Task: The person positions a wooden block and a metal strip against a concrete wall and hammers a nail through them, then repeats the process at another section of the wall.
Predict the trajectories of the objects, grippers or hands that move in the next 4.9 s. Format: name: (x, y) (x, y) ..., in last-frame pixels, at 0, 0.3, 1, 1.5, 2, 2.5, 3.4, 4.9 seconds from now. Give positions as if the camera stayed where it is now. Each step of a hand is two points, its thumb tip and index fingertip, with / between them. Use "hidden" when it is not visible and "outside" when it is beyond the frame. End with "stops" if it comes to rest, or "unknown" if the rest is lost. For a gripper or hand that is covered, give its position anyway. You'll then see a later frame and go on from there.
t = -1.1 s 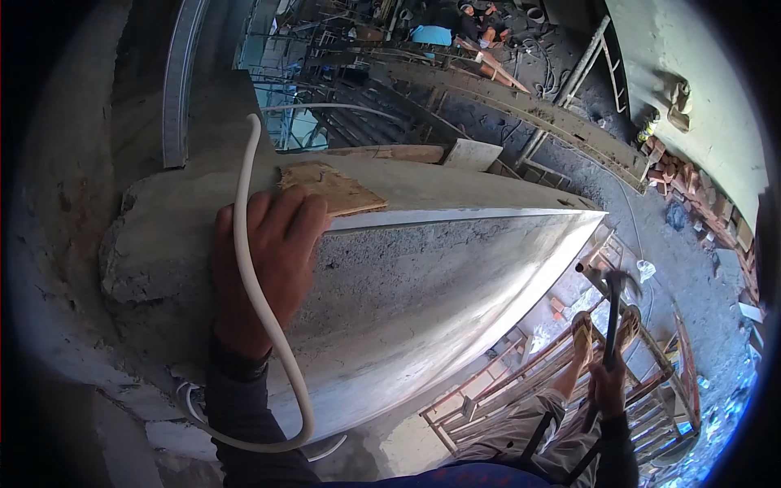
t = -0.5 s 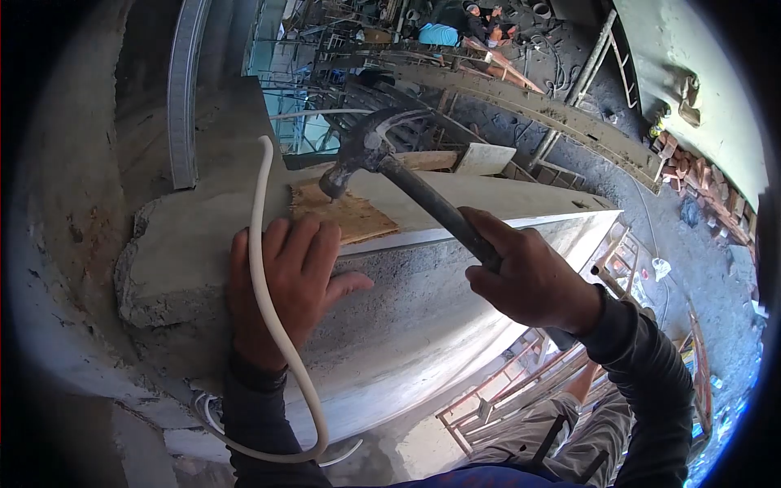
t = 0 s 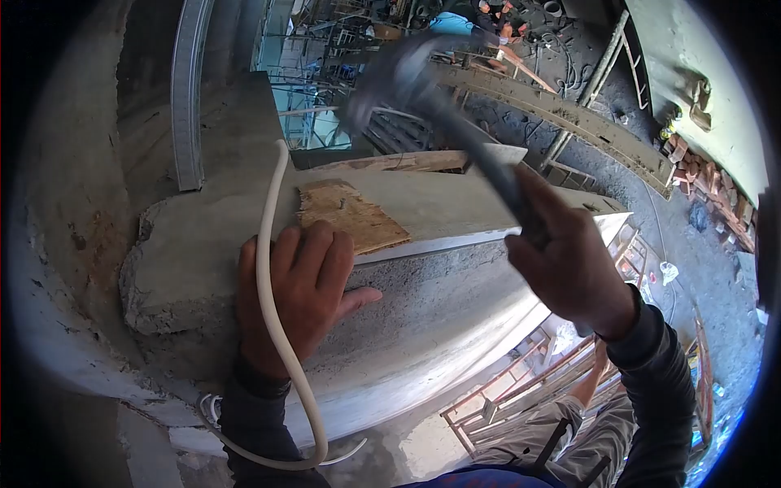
claw hammer with dark handle: (478, 152) (452, 191) (468, 144) (454, 185) (474, 149) (588, 78) (537, 105) (628, 414)
left hand: (362, 300)/(337, 245) (362, 300)/(334, 245) (362, 305)/(334, 244) (364, 302)/(336, 249) (362, 299)/(335, 247) (363, 300)/(336, 248) (362, 303)/(334, 246) (305, 287)/(271, 255)
right hand: (524, 236)/(513, 167) (516, 247)/(489, 188) (533, 202)/(519, 152) (514, 237)/(492, 201) (528, 220)/(503, 171) (557, 166)/(549, 116) (531, 193)/(522, 156) (614, 425)/(618, 422)

